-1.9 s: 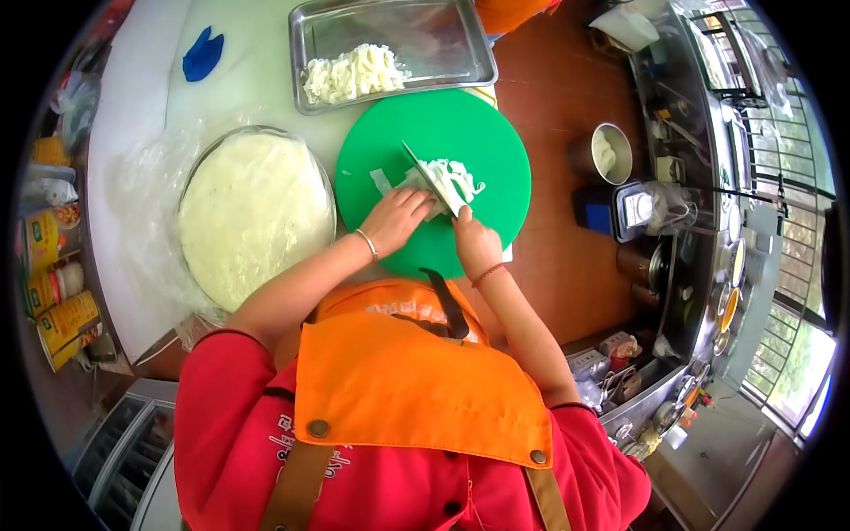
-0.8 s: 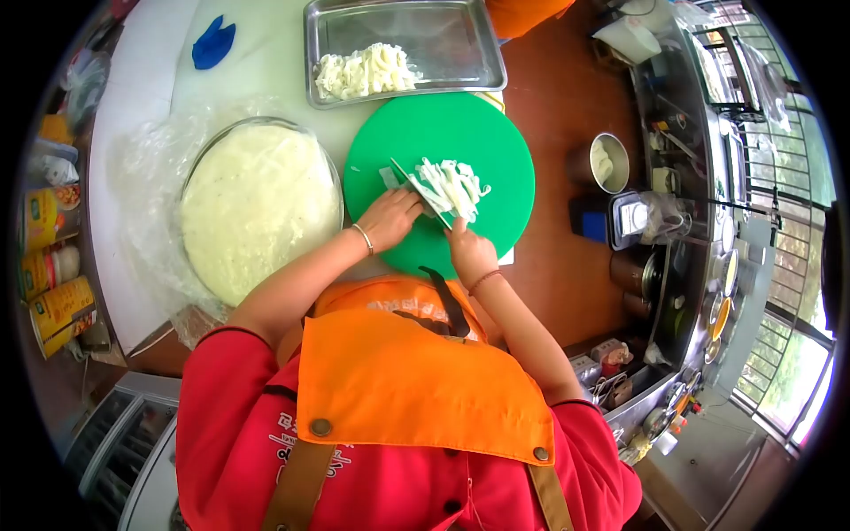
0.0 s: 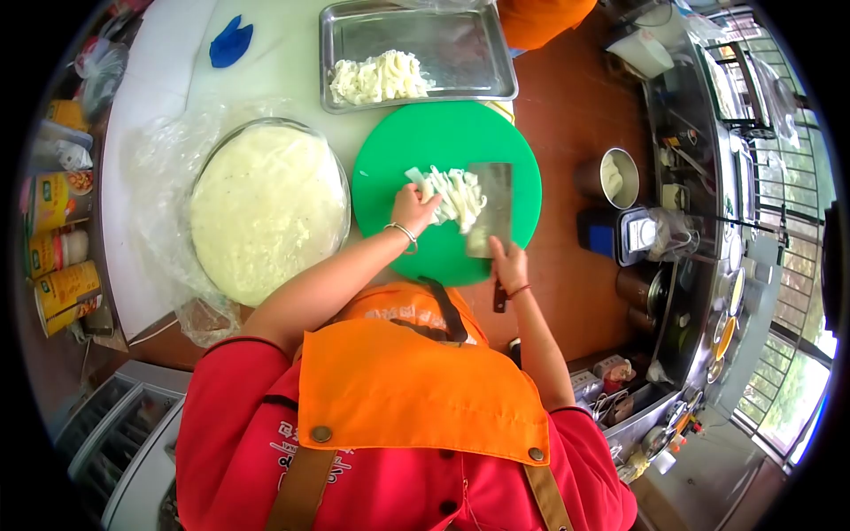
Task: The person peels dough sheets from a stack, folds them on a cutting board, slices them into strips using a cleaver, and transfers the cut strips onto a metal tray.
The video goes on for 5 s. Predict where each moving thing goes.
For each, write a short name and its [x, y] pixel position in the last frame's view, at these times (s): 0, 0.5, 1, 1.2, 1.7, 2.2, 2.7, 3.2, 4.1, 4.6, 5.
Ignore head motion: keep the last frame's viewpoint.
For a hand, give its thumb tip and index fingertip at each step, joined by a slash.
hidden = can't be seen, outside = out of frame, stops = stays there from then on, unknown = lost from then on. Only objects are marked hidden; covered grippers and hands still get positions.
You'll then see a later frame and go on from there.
steel cleaver with dark handle: [491, 219] [417, 143] [451, 118] [463, 159] [462, 144] stops
bunch of white dough strips: [453, 196] [395, 114] [360, 81] [360, 81] [360, 81] hidden hidden hidden hidden hidden hidden
thin translucent dough sheet: [268, 212] [268, 212] [268, 212] [268, 212] [277, 209] [269, 246] [272, 258] [274, 248] [469, 207] [462, 199] [436, 195]
left hand: [442, 196]/[427, 192] [412, 121]/[373, 107] [332, 98]/[325, 85] [253, 146]/[249, 137] [240, 139]/[235, 139] [258, 234]/[253, 222] [239, 301]/[234, 294] [223, 264]/[214, 258] [383, 227]/[378, 223] [404, 198]/[412, 174] [435, 246]/[453, 220]
right hand: [492, 239]/[498, 254] [417, 168]/[428, 171] [461, 153]/[467, 140] [479, 193]/[484, 172] [467, 173]/[468, 159] [267, 210]/[255, 203] [310, 268]/[285, 259] [314, 206]/[310, 196] [554, 225]/[554, 223] [518, 162]/[525, 159] [483, 172]/[501, 161]

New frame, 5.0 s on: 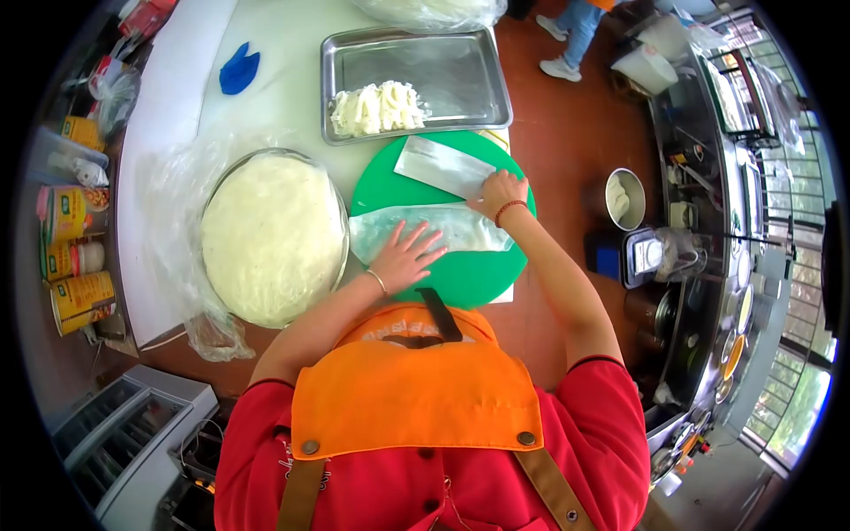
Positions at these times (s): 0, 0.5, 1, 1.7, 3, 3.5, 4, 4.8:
steel cleaver with dark handle: [454, 171] [466, 160] [515, 158] [446, 154] stops
thin translucent dough sheet: [272, 238] [272, 238] [272, 238] [285, 234] [262, 258] [278, 278] [282, 272] [437, 231]
left hand: [428, 274]/[446, 249] [421, 279]/[436, 253] [381, 248]/[387, 227] [254, 163]/[252, 162] [219, 258]/[221, 246] [265, 332]/[261, 314] [233, 288]/[225, 284] [357, 266]/[353, 260]
right hand: [476, 201]/[494, 189] [495, 182]/[504, 174] [548, 179]/[554, 170] [487, 175]/[489, 163] [275, 228]/[268, 231] [317, 269]/[304, 250] [317, 240]/[321, 232] [538, 237]/[536, 235]

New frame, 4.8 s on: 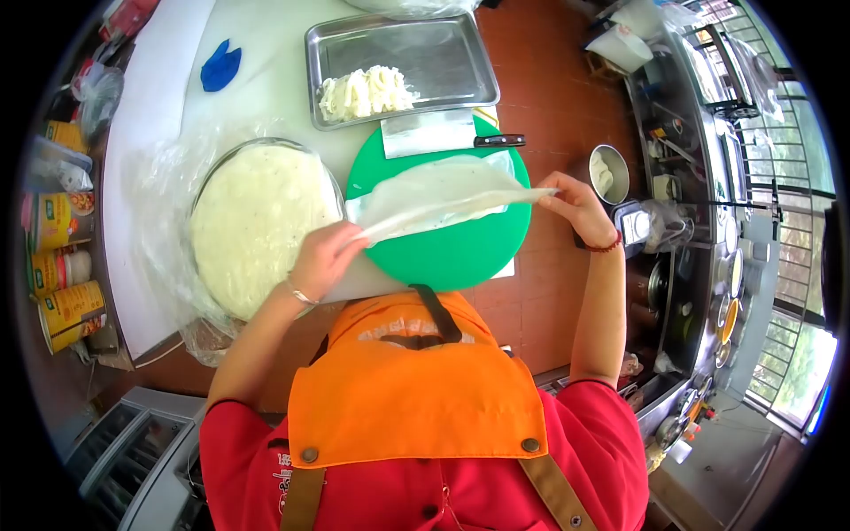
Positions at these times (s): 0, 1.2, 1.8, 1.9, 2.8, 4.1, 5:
steel cleaver with dark handle: [444, 134] [459, 131] [525, 193] [517, 195] [505, 203] [477, 213] [465, 219]
thin translucent dough sheet: [445, 199] [384, 234] stops
left hand: [364, 242]/[359, 237] [427, 154]/[446, 133] [512, 150]/[511, 144] [500, 149]/[500, 145] [492, 169]/[495, 158] [469, 187]/[472, 172] [452, 194]/[453, 174]
right hand: [543, 200]/[540, 199] [495, 141]/[496, 139] [536, 233]/[543, 233] [528, 229]/[536, 231] [514, 238]/[525, 241] [483, 244]/[496, 247] [470, 248]/[487, 250]

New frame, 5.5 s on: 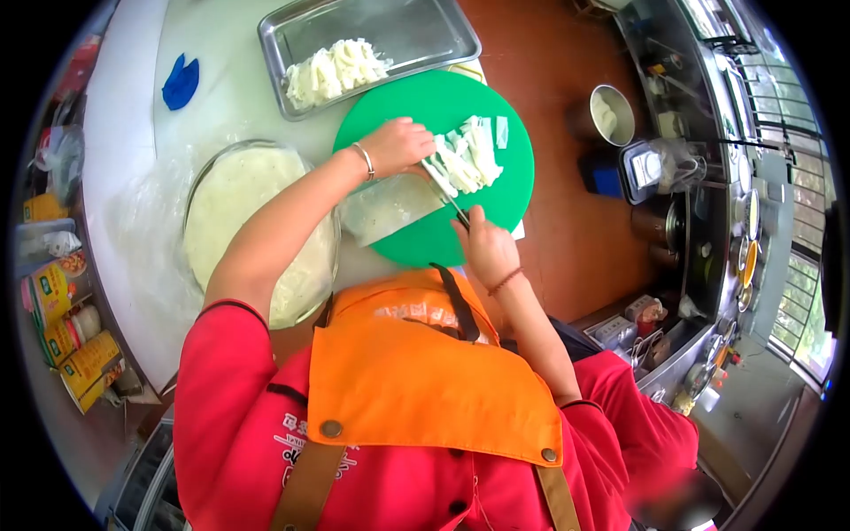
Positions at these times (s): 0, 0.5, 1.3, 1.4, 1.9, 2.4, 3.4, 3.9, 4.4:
steel cleaver with dark handle: [442, 190] [428, 198] [406, 205] [410, 192] [467, 168] [500, 167] [426, 34] [449, 83] [486, 166]
bunch of white dough strips: [466, 157] [466, 157] [466, 157] [466, 157] [427, 174] [450, 165] [391, 52] stops
left hand: [425, 175]/[422, 154] [412, 186]/[407, 165] [390, 187]/[391, 163] [393, 168]/[390, 136] [390, 187]/[386, 177] [429, 161]/[429, 167] [391, 53]/[373, 48] [360, 195]/[353, 171] [391, 211]/[389, 202]
right hand: [452, 231]/[471, 229] [441, 231]/[459, 229] [421, 236]/[439, 232] [426, 232]/[444, 230] [481, 213]/[480, 229] [515, 206]/[515, 219] [446, 76]/[466, 79] [470, 140]/[485, 147] [490, 221]/[495, 228]

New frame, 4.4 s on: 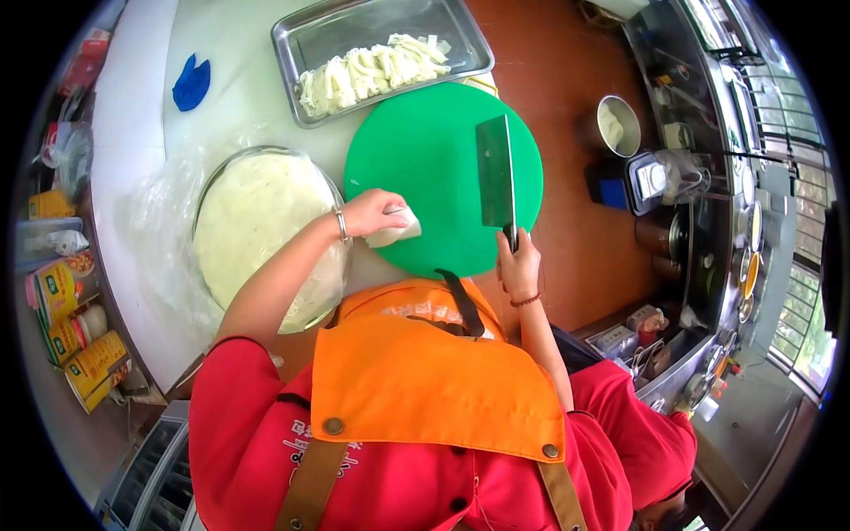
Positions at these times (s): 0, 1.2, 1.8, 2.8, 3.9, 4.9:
steel cleaver with dark handle: [498, 181] [472, 196] [474, 192] [457, 203] [484, 182] [433, 184]
thin translucent dough sheet: [393, 226] [440, 192] [440, 192] [440, 192] hidden hidden
small bunch of white dough strips: hidden hidden hidden [467, 174] [449, 182] [449, 181]
left hand: [404, 223]/[402, 213] [441, 174]/[448, 159] [450, 165]/[451, 151] [430, 182]/[430, 163] [427, 182]/[422, 168] [408, 204]/[419, 189]
right hand: [500, 234]/[505, 241] [480, 240]/[500, 244] [482, 227]/[501, 231] [460, 238]/[480, 238] [493, 236]/[500, 243] [461, 226]/[477, 229]

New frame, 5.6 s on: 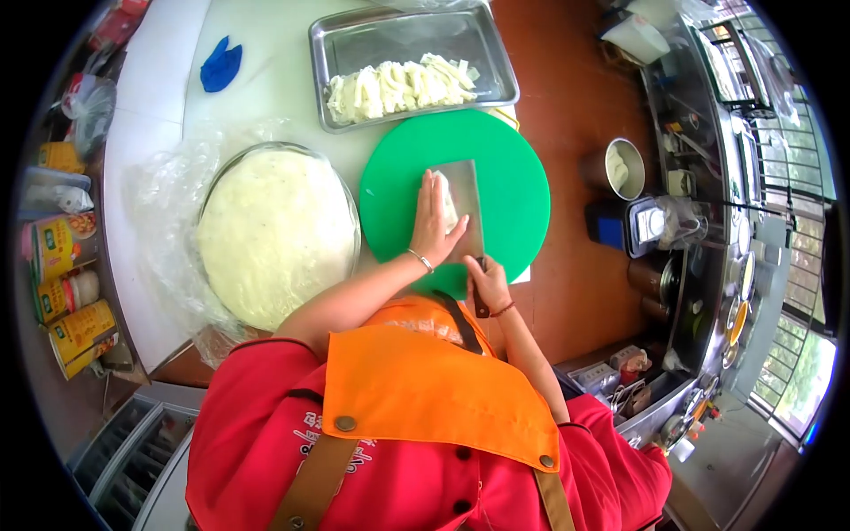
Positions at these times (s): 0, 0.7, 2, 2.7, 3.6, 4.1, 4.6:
steel cleaver with dark handle: [462, 220] [432, 98] [468, 161] stops
small bunch of white dough strips: [445, 202] [363, 89] hidden hidden hidden hidden hidden
thin translucent dough sheet: [276, 236] [276, 236] [281, 238] [274, 258] [290, 264] [309, 296] [454, 222]
left hand: [466, 218]/[437, 176] [347, 93]/[346, 78] [254, 151]/[250, 152] [234, 258]/[232, 244] [227, 288]/[219, 284] [219, 304]/[215, 303] [364, 252]/[355, 246]
right hand: [468, 259]/[469, 269] [438, 147]/[450, 159] [494, 207]/[501, 197] [280, 231]/[273, 233] [324, 221]/[327, 213] [378, 282]/[382, 284] [548, 242]/[545, 235]

